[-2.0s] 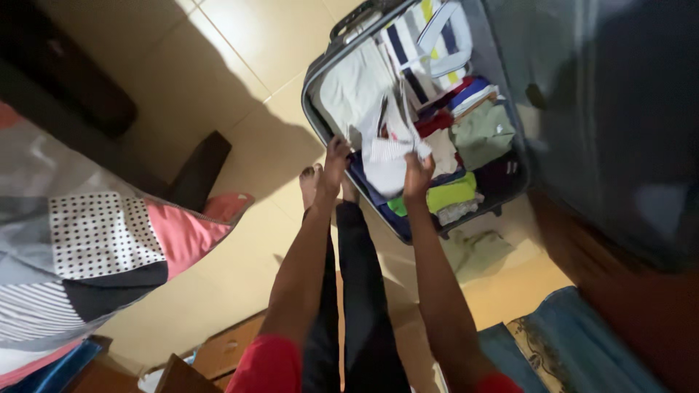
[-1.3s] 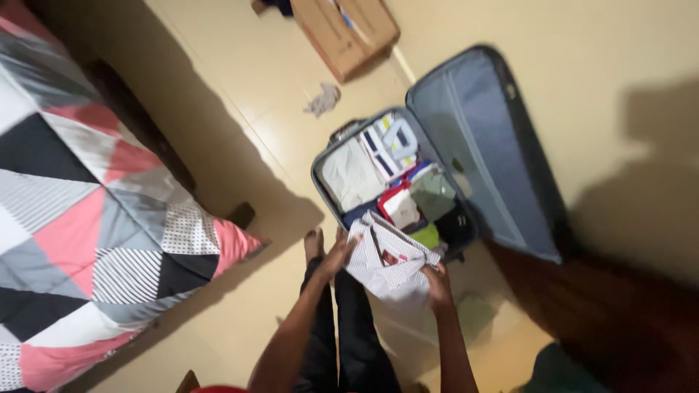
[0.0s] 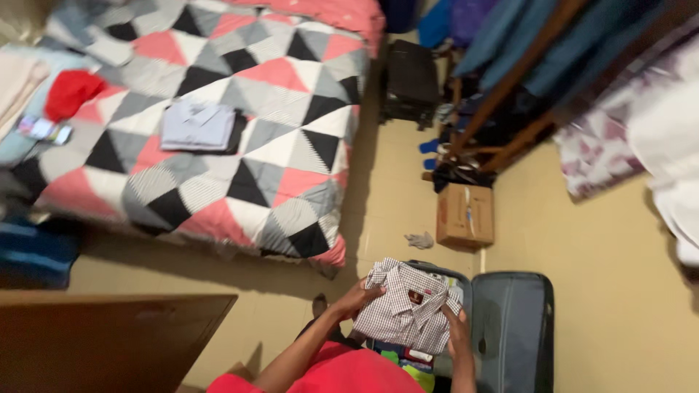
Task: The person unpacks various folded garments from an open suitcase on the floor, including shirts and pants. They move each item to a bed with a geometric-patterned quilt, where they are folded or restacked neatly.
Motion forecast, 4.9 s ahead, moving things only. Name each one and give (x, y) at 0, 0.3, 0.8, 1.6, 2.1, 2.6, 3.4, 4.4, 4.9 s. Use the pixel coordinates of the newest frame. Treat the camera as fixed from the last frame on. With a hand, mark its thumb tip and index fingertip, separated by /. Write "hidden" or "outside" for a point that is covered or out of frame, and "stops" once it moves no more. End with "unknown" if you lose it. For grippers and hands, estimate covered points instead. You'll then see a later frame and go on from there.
folded checkered collared shirt: (407, 307) (371, 276) (324, 228) (283, 170) (232, 141) (187, 109) (181, 102) (210, 117) (210, 117)
left hand: (385, 289)/(390, 279) (346, 265)/(351, 253) (302, 225)/(302, 211) (253, 173)/(259, 172) (206, 142)/(212, 146) (165, 107)/(168, 112) (210, 116)/(207, 115) (356, 209)/(357, 206) (387, 255)/(388, 251)
right hand: (441, 298)/(444, 289) (405, 264)/(407, 255) (360, 219)/(361, 211) (311, 158)/(311, 152) (261, 141)/(265, 131) (218, 118)/(223, 104) (270, 135)/(277, 129) (391, 248)/(397, 244) (413, 301)/(418, 295)

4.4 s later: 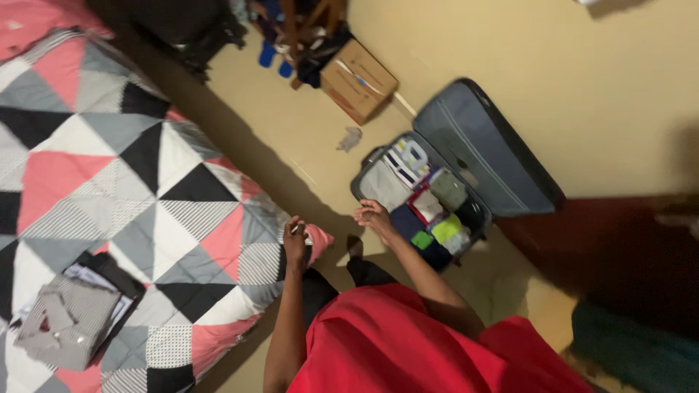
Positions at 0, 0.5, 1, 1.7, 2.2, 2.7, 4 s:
orange foam mat: hidden hidden outside outside outside outside (461, 354)
left hand: (302, 217)/(298, 211) (365, 219)/(360, 212) (401, 232)/(399, 224) (428, 277)/(429, 270) (443, 309)/(448, 302) (463, 358)/(466, 355) (418, 321)/(415, 316)
right hand: (360, 210)/(358, 199) (416, 225)/(412, 214) (431, 250)/(431, 239) (457, 318)/(457, 309) (478, 375)/(472, 367) outside (451, 368)/(464, 368)

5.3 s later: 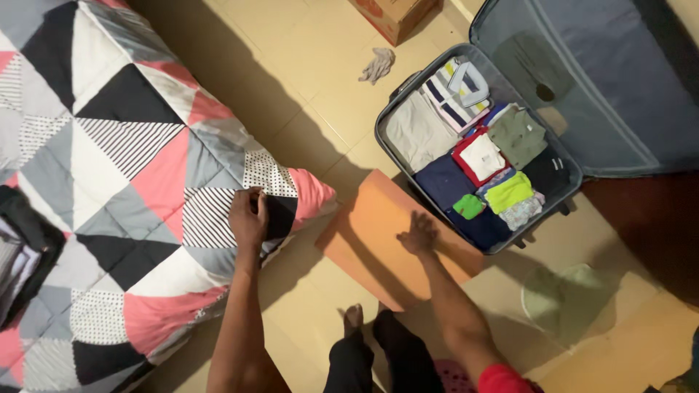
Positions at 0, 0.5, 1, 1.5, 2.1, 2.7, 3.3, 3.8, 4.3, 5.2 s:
orange foam mat: (393, 240) (390, 237) (362, 242) (344, 218) stops
open gray suitcase: (513, 120) (513, 120) (513, 120) (513, 120) (513, 120) (513, 120) (520, 119) (513, 120) (476, 118) (485, 109)
left hand: (261, 192)/(257, 189) (254, 180)/(253, 182) (255, 182)/(254, 186) (253, 181)/(252, 186) (251, 179)/(251, 186) (317, 175)/(317, 174) (400, 168)/(403, 155) (399, 173)/(397, 162) (388, 182)/(386, 172) (384, 156)/(374, 157)
right hand: (396, 235)/(416, 207) (438, 248)/(459, 229) (395, 247)/(407, 229) (385, 228)/(385, 217) (375, 190)/(373, 181) (494, 139)/(512, 129) outside outside (667, 49)/(680, 32) (423, 149)/(426, 139)

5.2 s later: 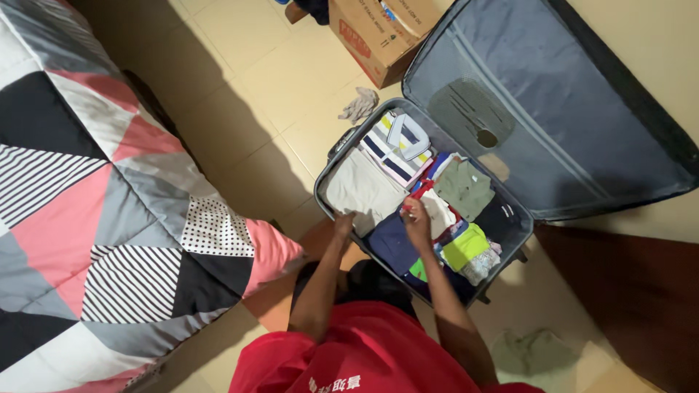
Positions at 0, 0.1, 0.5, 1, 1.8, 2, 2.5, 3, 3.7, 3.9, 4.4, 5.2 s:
folded off-white pants: (363, 191) (363, 191) (363, 191) (363, 191) (358, 187) (358, 185) (368, 187) (359, 211) (333, 271) (340, 315) outside hidden
left hand: (357, 207)/(346, 205) (356, 205)/(347, 206) (348, 191)/(328, 197) (346, 188)/(325, 192) (338, 185)/(334, 186) (334, 189)/(335, 193) (364, 190)/(366, 204) (370, 195)/(376, 196) (309, 214)/(311, 207) (293, 231)/(274, 216) (244, 295)/(225, 289) (17, 354)/outside
right hand: (403, 207)/(406, 197) (396, 215)/(399, 202) (407, 228)/(408, 218) (413, 237)/(412, 228) (413, 241)/(412, 232) (409, 237)/(407, 228) (385, 229)/(394, 206) (394, 209)/(389, 194) (409, 203)/(404, 191) (415, 187)/(413, 176) (368, 184)/(358, 172) (114, 222)/(95, 213)

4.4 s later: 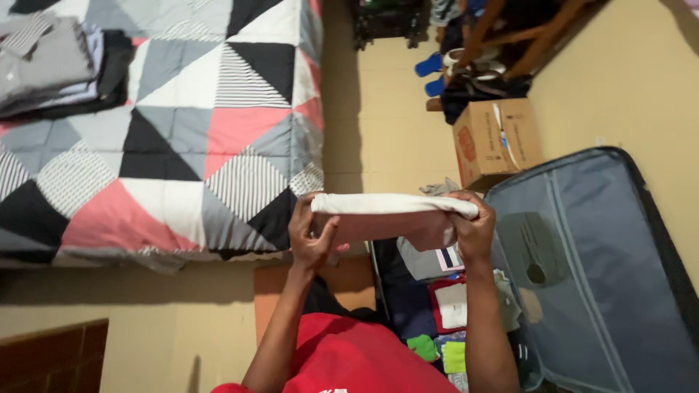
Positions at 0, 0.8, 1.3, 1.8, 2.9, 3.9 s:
folded checkered collared shirt: (39, 60) (39, 60) (39, 60) (39, 60) (46, 61) outside
stack of folded light blue shirt and dark clothes: (93, 76) (93, 76) (93, 76) (93, 76) (105, 73) outside
folded off-white pants: (391, 215) (236, 153) (223, 127) (225, 129) (233, 133) (232, 134)
left hand: (335, 218)/(328, 206) (196, 160)/(177, 137) (179, 120)/(152, 94) (180, 127)/(150, 108) (20, 71)/(38, 77) outside
right hand: (448, 213)/(448, 199) (297, 130)/(293, 119) (252, 85)/(261, 76) (258, 105)/(266, 82) (252, 103)/(261, 83) (244, 102)/(251, 83)

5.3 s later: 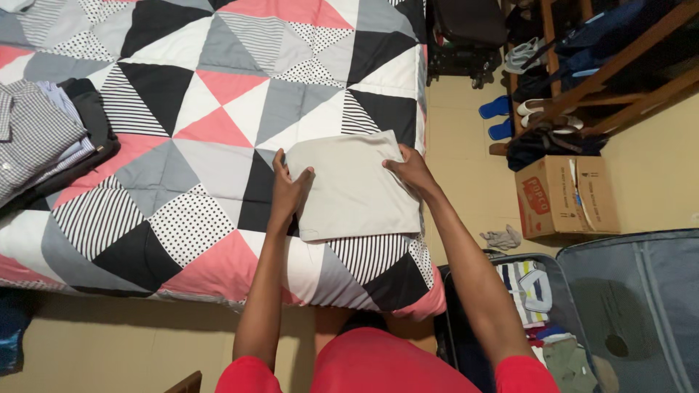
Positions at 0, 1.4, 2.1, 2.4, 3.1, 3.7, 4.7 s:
folded off-white pants: (352, 187) (348, 179) (344, 180) (345, 179) (348, 176) (353, 219) (349, 197)
left hand: (310, 168)/(280, 149) (296, 217)/(290, 198) (333, 159)/(338, 133) (335, 155)/(330, 136) (307, 168)/(303, 153) (310, 318)/(306, 277) (302, 222)/(291, 204)
right hand: (384, 164)/(386, 151) (414, 201)/(397, 193) (380, 148)/(385, 134) (397, 138)/(396, 136) (394, 168)/(392, 161) (407, 286)/(398, 282) (395, 219)/(395, 198)

